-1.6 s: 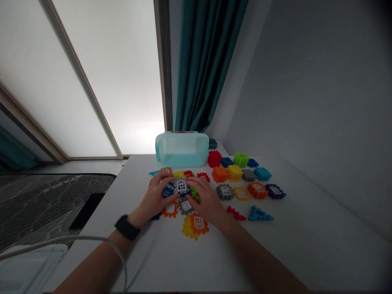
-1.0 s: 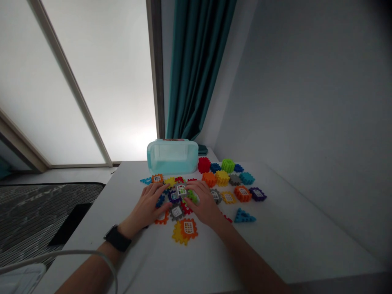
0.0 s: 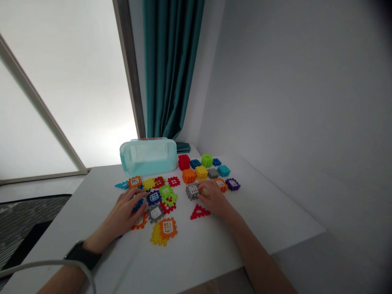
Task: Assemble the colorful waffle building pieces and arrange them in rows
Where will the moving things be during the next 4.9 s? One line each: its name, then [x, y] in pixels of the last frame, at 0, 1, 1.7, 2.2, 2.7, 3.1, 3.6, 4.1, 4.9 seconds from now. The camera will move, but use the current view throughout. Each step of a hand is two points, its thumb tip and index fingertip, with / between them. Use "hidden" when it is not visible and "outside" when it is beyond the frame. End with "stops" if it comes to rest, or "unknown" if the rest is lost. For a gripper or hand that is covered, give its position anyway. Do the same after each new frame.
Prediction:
purple waffle tile with white window: hidden hidden [116, 229] [116, 229] [117, 220] [125, 206] [142, 198] [147, 196] [148, 192]
left hand: [145, 206]/[149, 196] [145, 207]/[150, 197] [138, 200]/[143, 196] [120, 209]/[124, 204] [119, 233]/[128, 213] [131, 211]/[135, 195] [147, 206]/[147, 191] [149, 205]/[149, 188] [143, 201]/[145, 188]
right hand: [200, 195]/[198, 192] [200, 195]/[199, 192] [166, 200]/[161, 199] [155, 209]/[148, 202] [157, 210]/[150, 202] [156, 209]/[148, 202] [153, 198]/[150, 192] [149, 195]/[152, 199] [150, 195]/[154, 200]

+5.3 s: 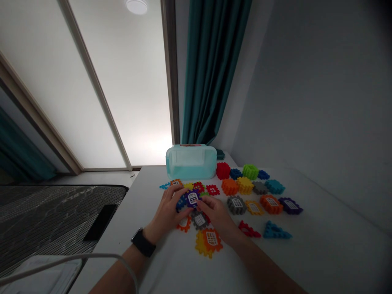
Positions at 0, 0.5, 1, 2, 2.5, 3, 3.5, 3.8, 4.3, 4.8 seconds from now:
purple waffle tile with white window: [193, 198] [194, 199] [194, 199] [194, 199] [190, 203] [192, 203] [189, 204] [189, 206] [193, 201] [193, 200]
left hand: [190, 208]/[188, 190] [185, 205]/[186, 195] [185, 205]/[186, 192] [188, 210]/[186, 188] [187, 201]/[187, 201] [187, 202]/[187, 196] [185, 200]/[190, 195] [186, 201]/[191, 198] [191, 212]/[188, 193] [188, 209]/[188, 194]
right hand: [196, 200]/[196, 207] [195, 203]/[194, 207] [198, 202]/[197, 194] [199, 206]/[195, 199] [195, 208]/[192, 206] [197, 206]/[197, 205] [198, 212]/[190, 203] [197, 213]/[190, 205] [201, 208]/[196, 202] [200, 209]/[195, 202]

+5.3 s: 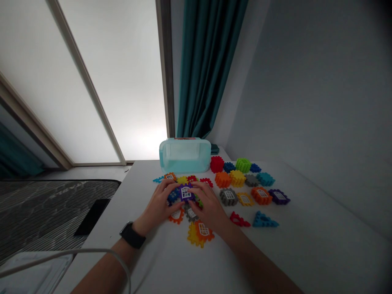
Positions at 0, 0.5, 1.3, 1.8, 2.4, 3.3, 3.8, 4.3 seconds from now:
purple waffle tile with white window: [186, 193] [187, 192] [230, 200] [264, 198] [284, 195] [280, 194] stops
left hand: [182, 202]/[181, 187] [183, 200]/[181, 186] [225, 210]/[225, 193] [260, 209]/[257, 193] [252, 204]/[253, 194] [250, 206]/[253, 198] stops
right hand: [192, 201]/[187, 192] [193, 199]/[189, 191] [239, 210]/[234, 200] [278, 210]/[272, 202] [297, 203]/[294, 202] [292, 201]/[290, 201] stops

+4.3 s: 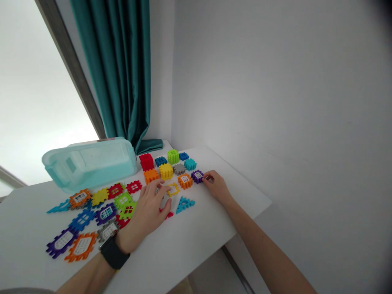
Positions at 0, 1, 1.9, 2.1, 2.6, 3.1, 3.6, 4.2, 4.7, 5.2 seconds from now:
purple waffle tile with white window: [106, 213] [106, 213] [106, 213] [106, 213] [106, 213] [103, 216] [104, 209] [109, 205] [112, 202] [112, 203]
left hand: [168, 199]/[170, 191] [137, 203]/[142, 197] [111, 217]/[115, 209] [111, 215]/[113, 211] [111, 215]/[111, 206] [94, 228]/[103, 212] [96, 221]/[101, 202] [98, 218]/[94, 205] [100, 219]/[89, 196] [98, 219]/[94, 199]
right hand: [204, 179]/[204, 180] [165, 185]/[161, 186] [125, 210]/[125, 207] [125, 211]/[124, 209] [124, 214]/[123, 214] [123, 215]/[122, 214] [124, 213]/[116, 205] [118, 211]/[107, 206] stops

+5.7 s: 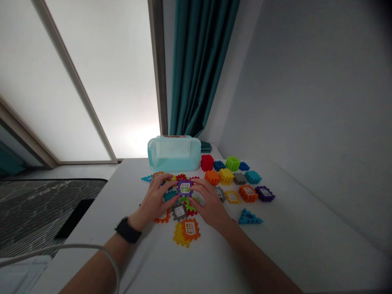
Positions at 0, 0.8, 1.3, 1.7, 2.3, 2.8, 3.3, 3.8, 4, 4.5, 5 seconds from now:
purple waffle tile with white window: [185, 189] [187, 194] [185, 194] [186, 198] [180, 198] [185, 190] [186, 188] [198, 186] [212, 188] [247, 193] [267, 189]
left hand: [177, 195]/[178, 184] [181, 194]/[179, 198] [181, 192]/[177, 199] [182, 194]/[179, 200] [178, 189]/[176, 197] [181, 199]/[179, 184] [182, 197]/[180, 184] [195, 195]/[192, 183] [211, 197]/[207, 185] [240, 203]/[243, 189] [243, 203]/[253, 198]
right hand: [191, 197]/[189, 191] [195, 190]/[191, 190] [195, 194]/[188, 186] [193, 195]/[190, 188] [187, 204]/[181, 195] [191, 198]/[187, 190] [193, 196]/[189, 188] [205, 194]/[201, 187] [219, 197]/[215, 189] [254, 203]/[252, 194] [276, 197]/[271, 190]

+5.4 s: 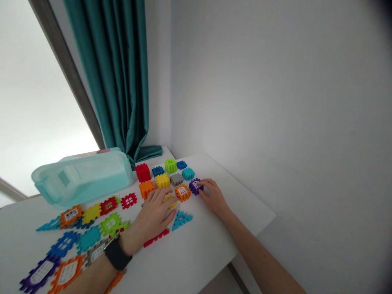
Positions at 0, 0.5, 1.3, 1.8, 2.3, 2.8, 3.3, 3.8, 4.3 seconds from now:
left hand: [172, 210]/[179, 202] [172, 211]/[179, 203] [171, 209]/[177, 203] [140, 210]/[145, 205] [93, 227]/[99, 222] [80, 231]/[88, 224] [81, 230]/[83, 229] [82, 229]/[82, 221] [76, 229]/[75, 216]
right hand: [201, 190]/[197, 185] [200, 191]/[196, 186] [200, 194]/[193, 191] [160, 206]/[152, 205] [112, 230]/[104, 231] [99, 235]/[92, 224] [101, 238]/[90, 229] [99, 241]/[88, 233] [100, 229]/[90, 223]

